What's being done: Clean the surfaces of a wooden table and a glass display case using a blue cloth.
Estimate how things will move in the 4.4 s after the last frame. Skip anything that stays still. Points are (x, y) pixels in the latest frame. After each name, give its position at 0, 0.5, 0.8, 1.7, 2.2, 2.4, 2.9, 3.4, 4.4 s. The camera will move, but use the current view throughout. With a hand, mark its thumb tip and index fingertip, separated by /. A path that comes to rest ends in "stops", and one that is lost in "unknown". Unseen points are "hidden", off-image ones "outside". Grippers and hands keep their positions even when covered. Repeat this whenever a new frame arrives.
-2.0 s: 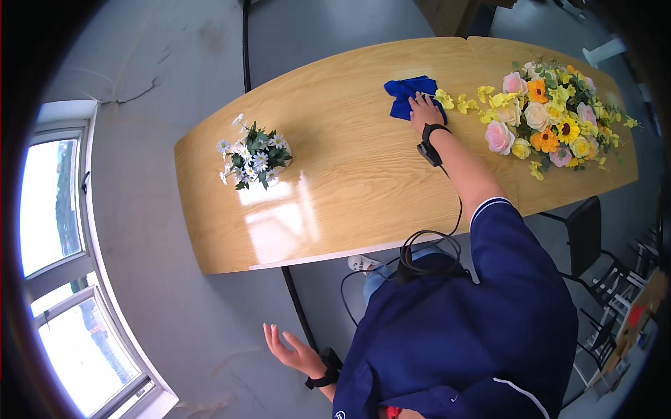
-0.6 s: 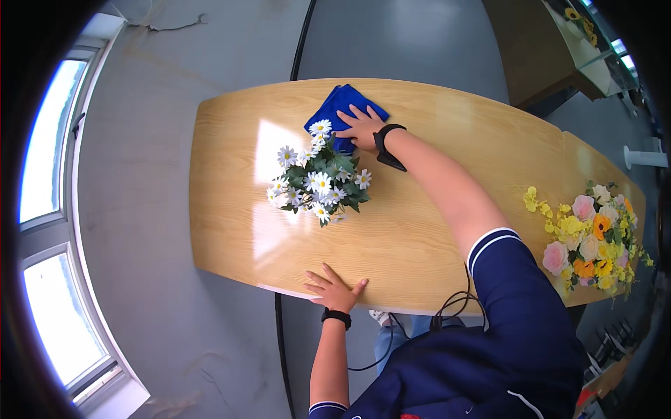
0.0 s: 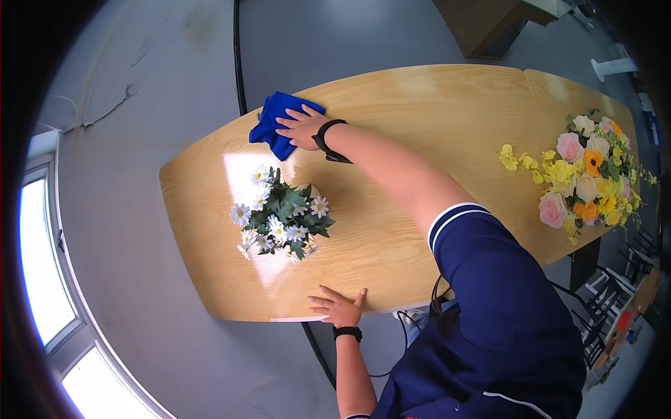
blue cloth: (283, 123) (514, 103) (498, 109) (438, 251) (490, 247) (476, 252) (511, 230) (563, 215) (545, 217)
left hand: (366, 291)/(320, 288) (358, 287)/(313, 283) (350, 288)/(309, 287) (328, 364)/(332, 357) (343, 350)/(344, 345) (349, 361)/(350, 358) (370, 338)/(367, 333) (379, 337)/(378, 334) (385, 326)/(384, 323)
right hand: (294, 141)/(280, 130) (497, 108)/(507, 97) (483, 120)/(490, 103) (435, 272)/(432, 255) (475, 261)/(483, 242) (461, 270)/(469, 250) (504, 246)/(509, 231) (554, 220)/(557, 205) (530, 230)/(533, 213)

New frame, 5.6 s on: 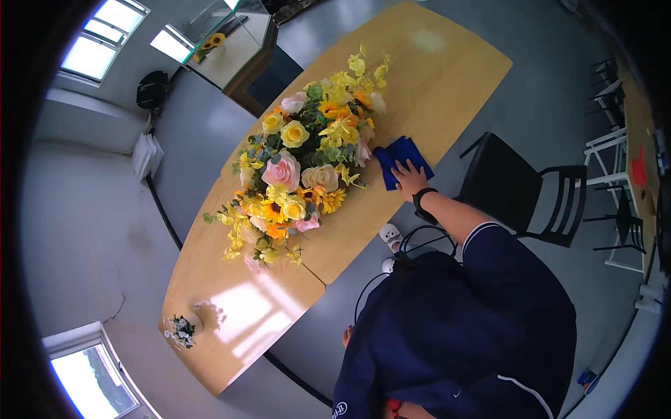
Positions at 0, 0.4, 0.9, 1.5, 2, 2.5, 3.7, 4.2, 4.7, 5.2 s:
blue cloth: (403, 163) (363, 218) (374, 201) (459, 97) (452, 98) (445, 98) (461, 94) (482, 51) (442, 133) (460, 60)
left hand: (349, 325)/(351, 324) (364, 337)/(367, 334) (368, 323)/(370, 321) (408, 252)/(403, 252) (449, 264)/(442, 264) (481, 239)/(468, 236) (467, 208)/(456, 217) (446, 181)/(442, 186) (440, 207)/(438, 206) (441, 202)/(438, 202)
right hand: (400, 181)/(394, 166) (372, 241)/(357, 230) (390, 213)/(373, 209) (453, 105)/(453, 98) (447, 111)/(443, 102) (457, 116)/(445, 108) (477, 109)/(463, 101) (484, 61)/(481, 53) (461, 155)/(443, 140) (471, 73)/(463, 61)

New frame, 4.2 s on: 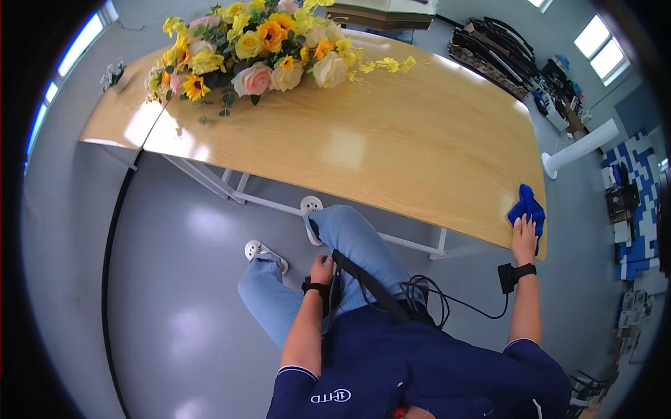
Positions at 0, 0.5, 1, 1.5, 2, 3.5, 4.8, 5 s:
blue cloth: (527, 212) (346, 175) (492, 179) (462, 121) (296, 151) (333, 158) hidden hidden
left hand: (331, 257)/(325, 257) (296, 265)/(298, 264) (300, 261)/(301, 261) (303, 260)/(305, 258) (297, 266)/(298, 264) (298, 268)/(299, 268) (303, 265)/(304, 265) (303, 265)/(304, 265)
right hand: (516, 220)/(523, 214) (331, 221)/(338, 184) (485, 201)/(493, 187) (433, 129)/(457, 131) (312, 199)/(294, 163) (349, 169)/(339, 152) unknown

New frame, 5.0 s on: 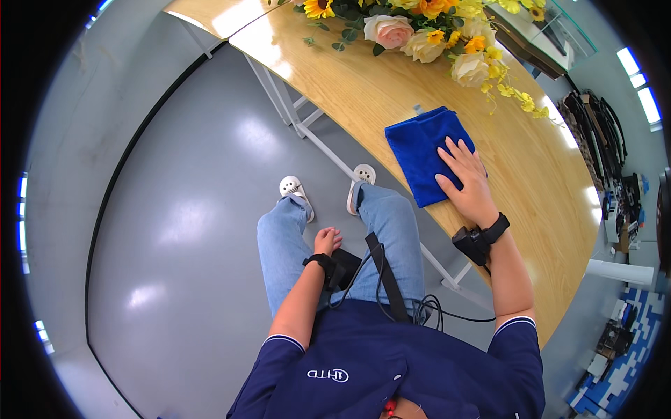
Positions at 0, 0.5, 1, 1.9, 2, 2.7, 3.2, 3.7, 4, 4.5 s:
blue cloth: hidden (431, 154) (431, 155) (560, 219) (546, 204) (447, 116) (574, 219) (577, 256) (570, 236) (486, 118)
left hand: (333, 228)/(333, 227) (332, 228)/(332, 227) (332, 228)/(332, 227) (332, 226)/(333, 225) (330, 227)/(330, 227) (318, 226)/(319, 226) (315, 225)/(317, 226) (323, 223)/(325, 224) (327, 222)/(329, 223) (320, 222)/(322, 221)

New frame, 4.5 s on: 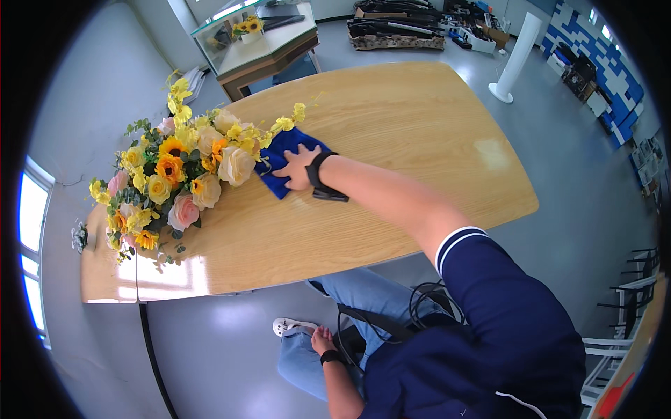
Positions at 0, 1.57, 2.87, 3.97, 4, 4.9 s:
blue cloth: (290, 161) (437, 75) (474, 130) (494, 174) (495, 175) (336, 213)
left hand: (315, 329)/(316, 326) (338, 313)/(339, 315) (301, 331)/(299, 331) (294, 332)/(294, 326) (294, 332)/(294, 326) (312, 321)/(314, 317)
right hand: (287, 186)/(274, 174) (428, 87)/(428, 77) (463, 145)/(463, 128) (499, 202)/(489, 173) (500, 201)/(489, 172) (365, 241)/(335, 228)

